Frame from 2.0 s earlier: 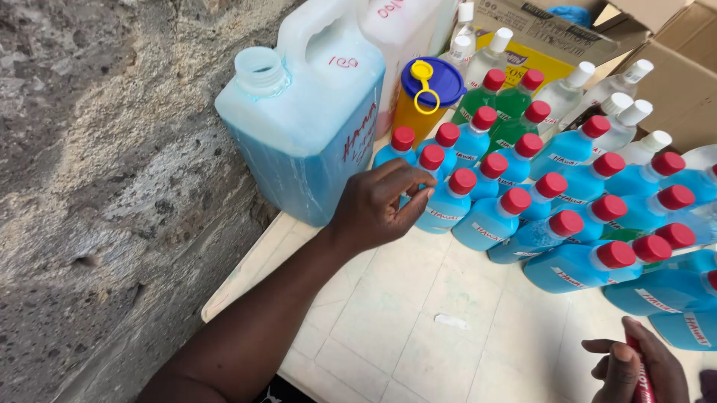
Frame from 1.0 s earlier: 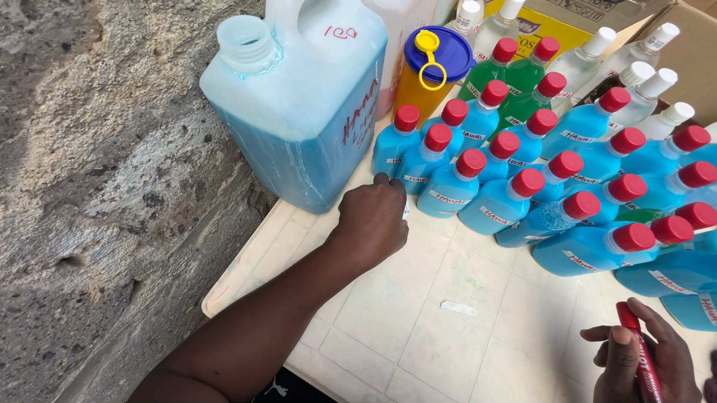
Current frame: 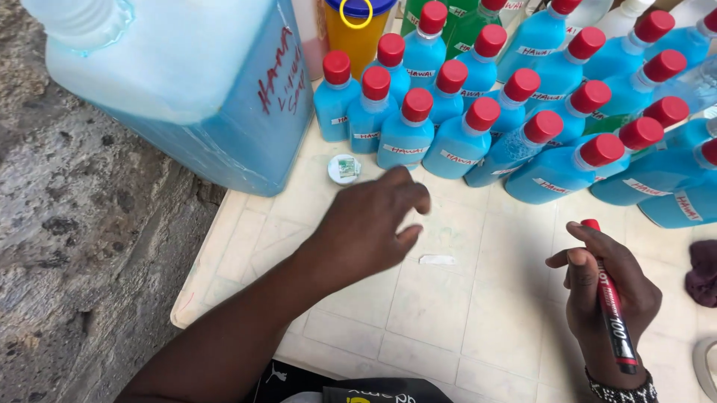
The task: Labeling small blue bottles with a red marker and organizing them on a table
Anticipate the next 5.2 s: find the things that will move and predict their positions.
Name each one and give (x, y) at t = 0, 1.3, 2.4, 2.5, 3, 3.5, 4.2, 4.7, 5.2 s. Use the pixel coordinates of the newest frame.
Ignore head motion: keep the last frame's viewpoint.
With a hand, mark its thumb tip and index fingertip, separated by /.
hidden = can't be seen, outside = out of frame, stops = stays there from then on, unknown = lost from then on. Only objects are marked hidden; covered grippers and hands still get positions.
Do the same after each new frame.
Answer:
red marker: (608, 297) (536, 312) (590, 296) (589, 297) (586, 295) (576, 309) (574, 309) (578, 307) (587, 305)
small white label strip: (438, 260) (495, 265) (524, 247) (522, 247) (528, 250) (527, 256) stops
left hand: (418, 233)/(420, 212) (489, 273)/(486, 273) (511, 245)/(507, 246) (507, 243)/(510, 236) (516, 257)/(515, 254) (519, 264)/(526, 255) (518, 264)/(523, 253) (522, 267)/(522, 261) (522, 266)/(519, 264)
right hand: (580, 251)/(572, 229) (496, 278)/(519, 264) (541, 258)/(577, 242) (541, 259)/(576, 243) (542, 258)/(577, 241) (529, 268)/(564, 255) (523, 270)/(564, 255) (527, 271)/(564, 252) (533, 272)/(571, 250)

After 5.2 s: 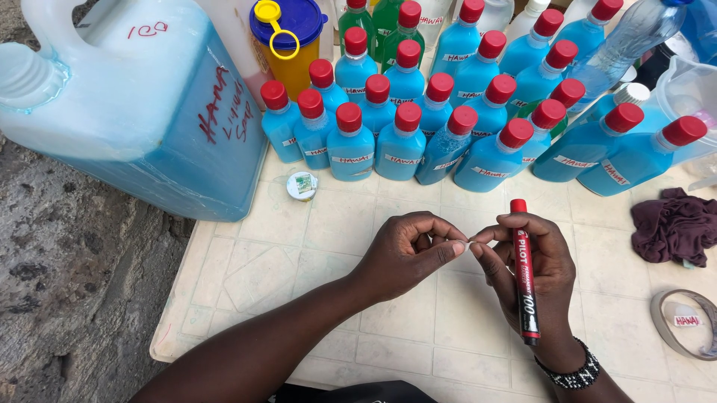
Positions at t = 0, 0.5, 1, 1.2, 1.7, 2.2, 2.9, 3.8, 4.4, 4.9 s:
red marker: (524, 273) (519, 277) (519, 276) (519, 274) (516, 276) (517, 276) (516, 263) (507, 278) (507, 283) (502, 283)
small white label strip: (468, 242) (470, 246) (469, 248) (468, 246) (462, 243) (470, 249) (470, 253) (461, 250) (460, 256) (461, 250)
left hand: (463, 247)/(463, 246) (465, 251)/(470, 242) (465, 252)/(471, 243) (463, 251)/(469, 246) (460, 241)/(463, 242) (469, 255)/(473, 249) (467, 258)/(475, 247) (457, 252)/(459, 249) (456, 260)/(454, 260) (457, 250)/(456, 252)
right hand: (476, 252)/(503, 226) (472, 257)/(503, 229) (471, 255)/(502, 229) (469, 258)/(497, 225) (466, 258)/(491, 227) (473, 256)/(496, 232) (465, 263)/(490, 235) (462, 261)/(486, 234) (461, 263)/(481, 243) (464, 261)/(480, 241)

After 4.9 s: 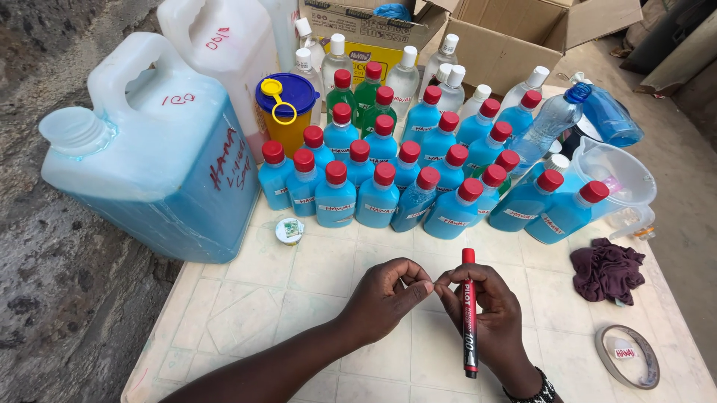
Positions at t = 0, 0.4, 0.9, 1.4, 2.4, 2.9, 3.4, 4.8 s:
red marker: (469, 313) (459, 316) (476, 300) (474, 296) (461, 308) (465, 302) (460, 308) (456, 303)

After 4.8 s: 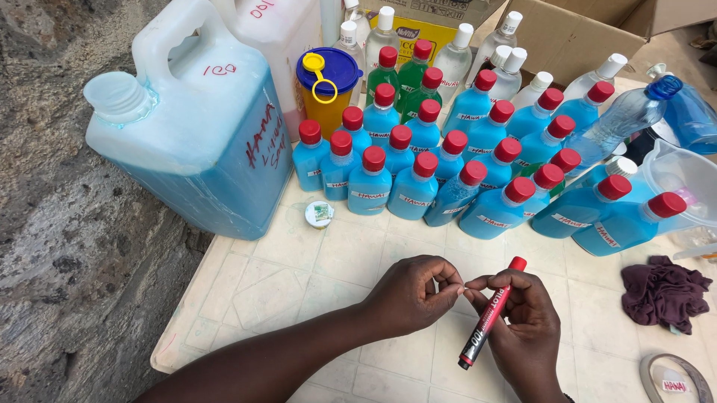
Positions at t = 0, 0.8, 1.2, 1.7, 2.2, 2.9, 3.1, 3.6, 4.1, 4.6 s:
red marker: (492, 313) (479, 316) (532, 306) (704, 336) (695, 351) (538, 207) (533, 211) (557, 220) (575, 218) (642, 210)
blue bottle with red cap: (495, 210) (495, 210) (495, 210) (495, 210) (495, 210) (487, 212) (489, 212) (510, 226) (525, 224) (546, 217)
left hand: (462, 294)/(456, 290) (458, 295)/(454, 288) (455, 289)/(449, 286) (461, 300)/(459, 289) (446, 271)/(447, 253) (437, 265)/(436, 252) (437, 266)/(437, 256) (437, 267)/(435, 259) (438, 270)/(437, 261) (438, 274)/(438, 267)
right hand: (465, 303)/(490, 284) (475, 303)/(472, 293) (533, 293)/(534, 282) (710, 310)/(714, 317) (682, 258)/(632, 244) (508, 196)/(534, 187) (509, 201)/(526, 188) (529, 215)/(555, 200) (554, 214)/(571, 193) (595, 154)/(623, 169)

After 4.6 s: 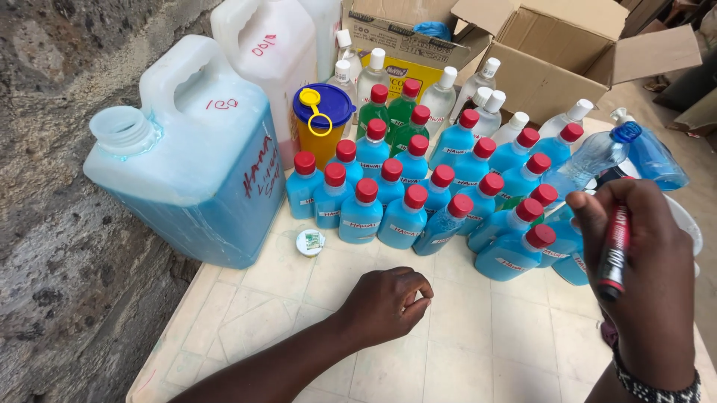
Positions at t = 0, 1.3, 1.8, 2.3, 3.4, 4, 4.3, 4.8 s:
red marker: (615, 249) hidden hidden (472, 240) (492, 246) (499, 318) (514, 326) (504, 327)
blue bottle with red cap and HAWAI label: (403, 219) (403, 219) (403, 219) (415, 221) (417, 254) (426, 284) stops
foamy blue bottle with red cap: (441, 227) (441, 227) (441, 227) (442, 234) (466, 249) (483, 251) stops
left hand: (427, 305)/(427, 298) (431, 300)/(430, 295) (401, 251)/(405, 232) (421, 232)/(432, 186) (432, 235)/(431, 200) (432, 237)/(435, 201) (439, 240)/(443, 204) (443, 241)/(445, 204)
right hand: (571, 196)/(596, 210) (398, 305)/(400, 277) (580, 242)/(590, 194) (452, 223)/(458, 201) (474, 225)/(496, 208) (448, 306)/(472, 283) (461, 298)/(480, 292) (460, 302)/(474, 290)

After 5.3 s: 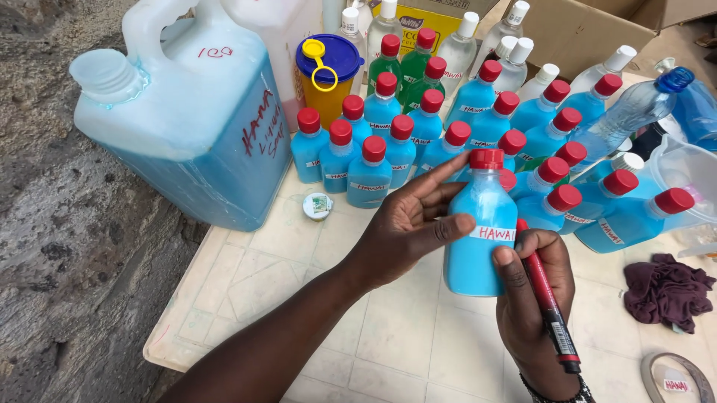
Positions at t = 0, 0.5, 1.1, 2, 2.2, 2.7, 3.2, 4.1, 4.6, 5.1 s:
red marker: (548, 298) (537, 296) (546, 284) (526, 290) (549, 295) (521, 302) (516, 301) (534, 305) (535, 306) (541, 297)
blue bottle with red cap and HAWAI label: (481, 229) (480, 228) (466, 235) (412, 255) (427, 227) (440, 207) stops
left hand: (463, 219)/(467, 152) (466, 233)/(471, 175) (451, 232)/(461, 180) (400, 257)/(415, 207) (421, 237)/(434, 192) (434, 225)/(441, 180) (430, 223)/(431, 180) (361, 39)/(349, 3) (357, 83)/(342, 39) (361, 3)/outside
right hand: (503, 256)/(520, 256) (499, 256)/(515, 255) (502, 246)/(509, 249) (469, 254)/(485, 264) (499, 243)/(520, 260) (474, 257)/(498, 266) (471, 260)/(494, 266) (490, 256)/(503, 261) (491, 260)/(503, 264) (495, 263)/(506, 264)

